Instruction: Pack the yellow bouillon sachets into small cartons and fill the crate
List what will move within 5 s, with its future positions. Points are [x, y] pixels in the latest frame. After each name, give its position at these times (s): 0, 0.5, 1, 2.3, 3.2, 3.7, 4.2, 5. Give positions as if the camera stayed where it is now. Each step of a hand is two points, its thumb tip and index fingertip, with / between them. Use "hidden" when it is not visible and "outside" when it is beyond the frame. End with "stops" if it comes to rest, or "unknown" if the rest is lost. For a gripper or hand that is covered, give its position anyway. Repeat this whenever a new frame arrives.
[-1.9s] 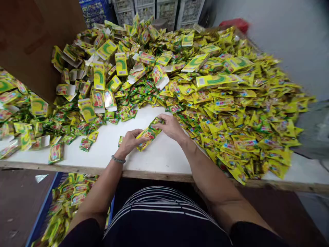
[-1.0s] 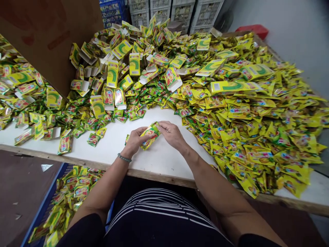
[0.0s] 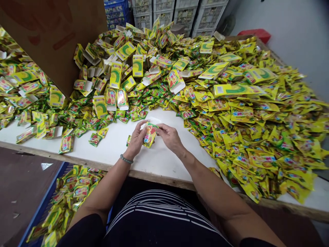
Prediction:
green bouillon sachet: [129, 141] [129, 141] [129, 141] [129, 141] [129, 141] [129, 141] [138, 135] [154, 124]
left hand: [149, 128]/[148, 121] [151, 131]/[146, 125] [152, 132]/[149, 128] [124, 129]/[122, 126] [155, 124]/[149, 123] [144, 125]/[139, 129] unknown
right hand: [154, 129]/[152, 129] [156, 130]/[151, 129] [156, 130]/[153, 129] [180, 98]/[177, 97] [158, 120]/[161, 123] [152, 124]/[155, 123] [155, 130]/[155, 125] [152, 123]/[154, 125]

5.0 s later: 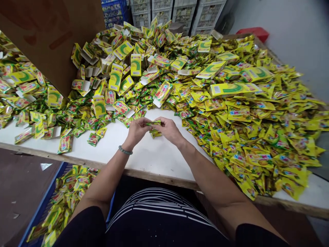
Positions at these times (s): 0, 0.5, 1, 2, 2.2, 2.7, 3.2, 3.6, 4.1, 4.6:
small yellow carton: [122, 108] [122, 108] [122, 108] [121, 114] [123, 116] [147, 133] [149, 138] [148, 137] [146, 139] [145, 139]
bunch of bouillon sachets: [156, 130] [158, 127] [155, 127] [153, 137] [153, 138] [158, 120] [156, 127] [155, 125] [152, 127] [151, 129]
left hand: [153, 127]/[151, 123] [156, 128]/[151, 121] [152, 122]/[146, 124] [119, 119]/[122, 108] [122, 124]/[122, 111] [150, 130]/[148, 131] [154, 139]/[152, 134] [153, 138]/[151, 132] stops
right hand: [150, 123]/[152, 125] [162, 122]/[164, 123] [157, 120]/[157, 118] [149, 139]/[148, 136] [150, 138]/[149, 136] [156, 117]/[158, 117] [154, 128]/[154, 126] [154, 127]/[150, 121] [152, 127]/[152, 125] [149, 128]/[149, 132]

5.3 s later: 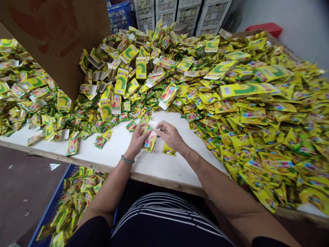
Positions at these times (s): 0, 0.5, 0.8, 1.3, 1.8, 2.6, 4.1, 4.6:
small yellow carton: [150, 141] [149, 139] [151, 140] [146, 140] [138, 144] hidden hidden hidden
small yellow carton: hidden hidden hidden hidden hidden hidden [136, 125] [142, 131]
left hand: [152, 131]/[147, 126] [151, 131]/[147, 126] [152, 132]/[149, 127] [148, 131]/[147, 127] [139, 137]/[138, 133] [141, 128]/[133, 129] [137, 131]/[134, 122] [145, 134]/[139, 128]
right hand: [153, 130]/[154, 129] [152, 130]/[150, 130] [155, 130]/[153, 129] [155, 132]/[147, 130] [153, 130]/[149, 132] [161, 131]/[164, 125] [164, 128]/[166, 129] [163, 126]/[167, 128]

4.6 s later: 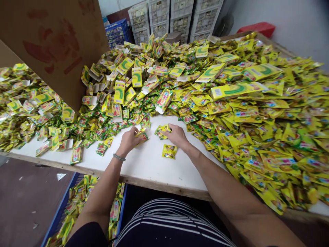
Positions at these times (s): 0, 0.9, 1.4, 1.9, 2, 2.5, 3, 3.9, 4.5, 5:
small yellow carton: [141, 136] [153, 143] [152, 145] [150, 147] [149, 147] [149, 145] [149, 144] [148, 146] [95, 188] hidden
left hand: [144, 139]/[139, 133] [157, 142]/[152, 138] [157, 144]/[154, 136] [155, 142]/[152, 137] [154, 140]/[150, 134] [151, 137]/[146, 133] [149, 136]/[143, 132] [148, 136]/[144, 133] [111, 173]/[114, 170] [166, 130]/[157, 129]
right hand: [161, 130]/[166, 132] [160, 134]/[162, 133] [155, 131]/[158, 133] [150, 136]/[151, 140] [149, 136]/[150, 139] [151, 134]/[150, 131] [151, 132]/[150, 138] [153, 137]/[147, 135] [164, 144]/[168, 138] [166, 155]/[168, 147]

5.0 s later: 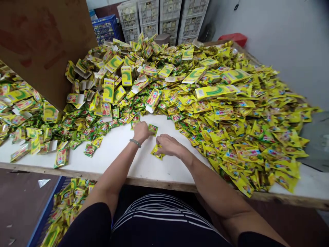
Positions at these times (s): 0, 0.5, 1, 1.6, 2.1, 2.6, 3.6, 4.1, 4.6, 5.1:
small yellow carton: [106, 110] [106, 110] [106, 110] [106, 110] [106, 110] [104, 118] [142, 121] [145, 142] [149, 138] [149, 140]
yellow bouillon sachet: [158, 152] [159, 150] [150, 138] [149, 136] [146, 129] [150, 131] [162, 127] [158, 136] [164, 126] [161, 129]
green bouillon sachet: [152, 130] [146, 134] [149, 143] hidden hidden hidden hidden hidden hidden hidden
left hand: [156, 129]/[147, 128] [147, 138]/[142, 132] [150, 142]/[148, 138] [137, 124]/[132, 124] [94, 94]/[83, 91] [113, 115]/[104, 109] [144, 127]/[136, 121] [148, 142]/[144, 139] [151, 134]/[145, 135] [154, 142]/[151, 136]
right hand: [156, 153]/[157, 145] [158, 157]/[157, 146] [152, 138]/[152, 132] [149, 137]/[152, 139] [149, 135]/[150, 138] [151, 133]/[153, 136] [155, 131]/[155, 131] [157, 135]/[156, 135] [157, 130]/[160, 131] [156, 134]/[154, 131]

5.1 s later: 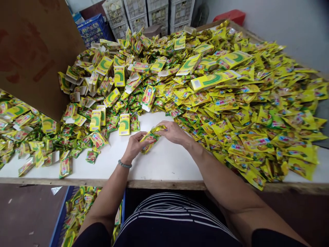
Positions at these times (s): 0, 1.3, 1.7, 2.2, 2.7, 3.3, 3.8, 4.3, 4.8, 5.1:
small yellow carton: [148, 141] [148, 143] [146, 145] [146, 144] [142, 139] [144, 143] [146, 144] [143, 145] [141, 145] [140, 145]
left hand: [153, 142]/[150, 136] [155, 144]/[152, 136] [154, 147]/[151, 141] [153, 144]/[150, 139] [147, 135]/[135, 126] [146, 135]/[140, 129] [147, 136]/[143, 130] [144, 136]/[142, 131] [140, 134]/[138, 129] [140, 135]/[136, 129]
right hand: [156, 133]/[153, 131] [152, 129]/[153, 129] [151, 133]/[154, 134] [148, 134]/[149, 139] [148, 132]/[150, 127] [150, 133]/[146, 130] [149, 134]/[149, 134] [150, 136]/[145, 136] [143, 141]/[140, 130] [142, 142]/[138, 131]

